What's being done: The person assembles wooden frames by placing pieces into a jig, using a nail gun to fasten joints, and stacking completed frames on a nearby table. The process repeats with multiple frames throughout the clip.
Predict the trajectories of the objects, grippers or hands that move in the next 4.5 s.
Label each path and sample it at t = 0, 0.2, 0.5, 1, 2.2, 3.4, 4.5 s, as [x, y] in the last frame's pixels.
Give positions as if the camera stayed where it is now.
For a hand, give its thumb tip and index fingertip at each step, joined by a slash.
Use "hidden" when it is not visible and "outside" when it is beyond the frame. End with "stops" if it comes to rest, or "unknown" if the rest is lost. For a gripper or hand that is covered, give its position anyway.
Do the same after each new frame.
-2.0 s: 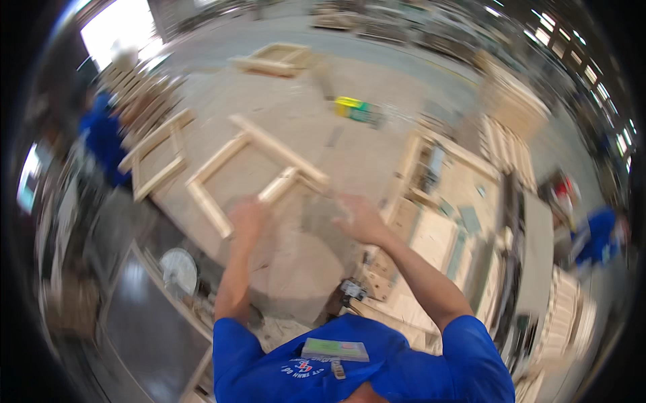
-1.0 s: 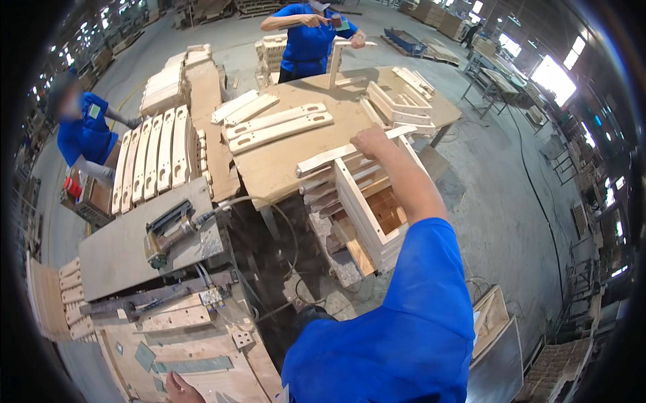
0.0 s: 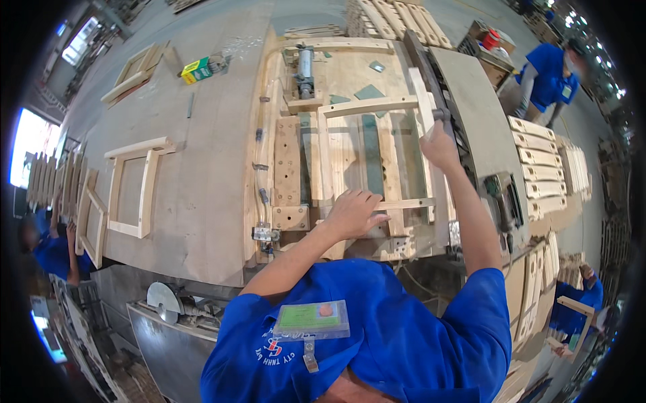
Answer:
wooden frame: [374, 158] [354, 154] [345, 159] stops
mallet with metal handle: [438, 142] [438, 142] [438, 142] [438, 142] [423, 136] [416, 225] [412, 133]
left hand: [385, 214]/[378, 202] [361, 205]/[351, 198] [350, 209]/[340, 200] [333, 213]/[329, 201] [350, 181]/[345, 185] [358, 183]/[352, 188] [383, 194]/[374, 201]
right hand: [421, 137]/[435, 128] [391, 142]/[404, 134] [380, 149]/[393, 140] [351, 214]/[351, 193] [424, 159]/[433, 149] [398, 238]/[404, 244] [415, 154]/[423, 153]

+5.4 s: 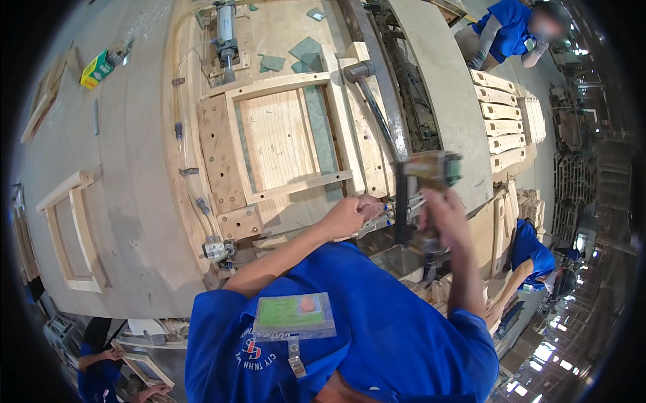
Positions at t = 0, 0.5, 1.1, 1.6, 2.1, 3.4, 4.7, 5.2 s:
pneumatic nail gun: [426, 189] [381, 196] [365, 98] [360, 83] [296, 78] [292, 172] [473, 163] [467, 168]
left hand: [377, 205]/[375, 208] [369, 202]/[363, 212] [355, 116]/[347, 128] [352, 103]/[347, 111] [306, 94]/[303, 99] [308, 179]/[317, 178] [323, 192]/[314, 177] [323, 185]/[314, 173]
right hand: [424, 189]/[423, 196] [369, 199]/[371, 202] [354, 95]/[355, 101] [346, 82]/[351, 88] [293, 95]/[304, 83] [302, 192]/[277, 180] [469, 162]/[485, 150] [399, 212]/[394, 213]

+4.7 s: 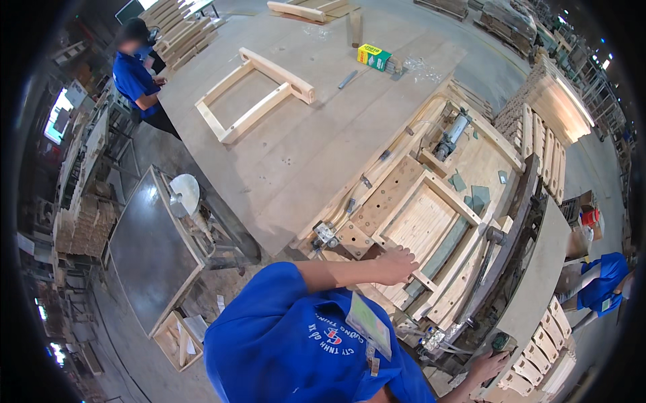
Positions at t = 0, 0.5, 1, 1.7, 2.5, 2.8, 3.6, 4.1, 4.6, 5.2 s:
wooden frame: [427, 230] [426, 228] [450, 229] [402, 82] [214, 99] [228, 99] hidden hidden [245, 95] [245, 95]
wooden frame: hidden hidden hidden hidden hidden hidden outside outside [465, 306] [432, 229]
left hand: [406, 281]/[411, 267] [407, 278]/[410, 266] [438, 279]/[439, 265] [347, 144]/[338, 129] [187, 121]/[189, 122] [200, 112]/[201, 115] [385, 129]/[385, 111] [448, 227]/[454, 218] [399, 346]/[421, 335] [401, 264]/[403, 255]
right hand: [497, 350]/[514, 349] [432, 338]/[427, 336] [485, 296]/[480, 288] [349, 197]/[353, 163] [381, 263]/[384, 245] [382, 277]/[388, 261] outside outside [501, 331]/[510, 337] [465, 245]/[474, 248]

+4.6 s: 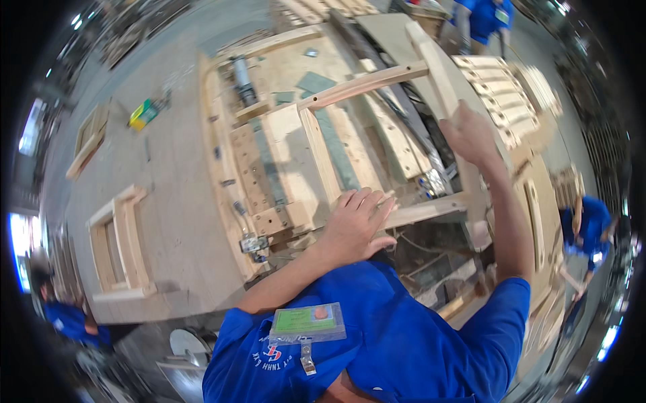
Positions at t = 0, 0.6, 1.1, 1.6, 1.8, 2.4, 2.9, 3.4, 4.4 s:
wooden frame: [389, 146] [311, 143] [308, 152] [306, 145] [304, 148] [310, 150] [308, 150] [310, 148] [317, 147]
mallet with metal handle: [406, 119] [406, 119] [406, 119] [406, 119] [406, 119] [387, 105] [503, 132] [460, 188] [355, 100]
left hand: [392, 232]/[390, 205] [324, 187]/[315, 181] [318, 196]/[309, 191] [282, 192]/[278, 183] [312, 167]/[307, 163] [317, 166]/[315, 168] [319, 166]/[315, 170] [323, 164]/[320, 170] [328, 170]/[323, 173]
right hand: [443, 120]/[459, 114] [345, 117]/[356, 109] [337, 133]/[346, 115] [316, 188]/[316, 161] [376, 180]/[381, 157] [380, 115]/[389, 106] [553, 86]/[503, 77] [415, 198]/[406, 201] [352, 112]/[360, 119]

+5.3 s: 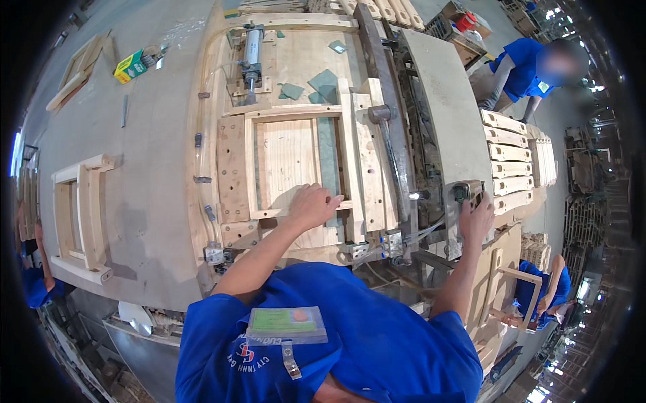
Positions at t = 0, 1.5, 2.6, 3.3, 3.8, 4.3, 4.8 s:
pneumatic nail gun: [469, 199] [373, 218] [347, 103] [257, 107] [273, 154] [268, 204] [371, 200]
left hand: [340, 198]/[328, 203] [374, 229]/[369, 231] [362, 133]/[356, 136] [296, 117]/[292, 113] [311, 164]/[311, 166] [304, 201]/[312, 201] [223, 233]/[224, 226]
right hand: [468, 201]/[487, 190] [374, 222]/[377, 224] [353, 113]/[362, 116] [283, 116]/[281, 106] [299, 164]/[291, 154] [295, 208]/[280, 200] [391, 203]/[385, 200]

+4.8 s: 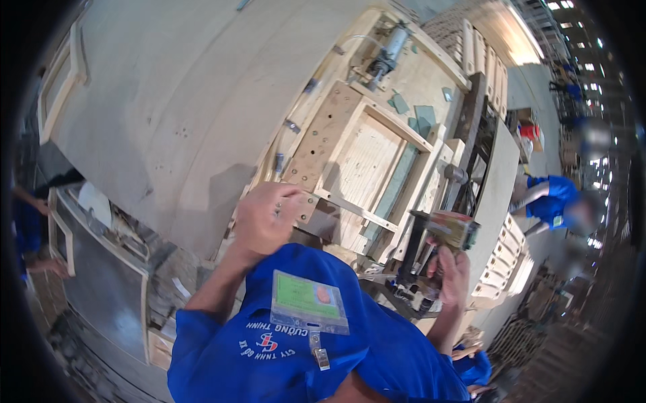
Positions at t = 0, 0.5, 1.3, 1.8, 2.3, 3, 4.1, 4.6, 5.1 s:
wooden frame: [373, 169] [373, 169] [373, 164] [394, 168] [363, 158] [152, 101] hidden [116, 93] [116, 93]
wooden frame: hidden hidden hidden hidden hidden hidden [379, 401] [421, 375] [483, 320]
pneumatic nail gun: [441, 242] [465, 273] [461, 278] stops
left hand: [299, 197]/[299, 189] [348, 224]/[348, 213] [354, 216]/[352, 202] [390, 220]/[387, 201] [302, 236]/[309, 154] [203, 143]/[190, 139] [405, 184]/[409, 169] [415, 276]/[419, 268] [412, 346]/[428, 336]
right hand: [442, 249]/[435, 243] [462, 273]/[477, 270] [407, 277]/[404, 271] [466, 205]/[456, 194] [473, 179]/[488, 152] [252, 93]/[265, 82] [401, 391]/[409, 389] [420, 375]/[430, 374] [503, 341]/[519, 348]

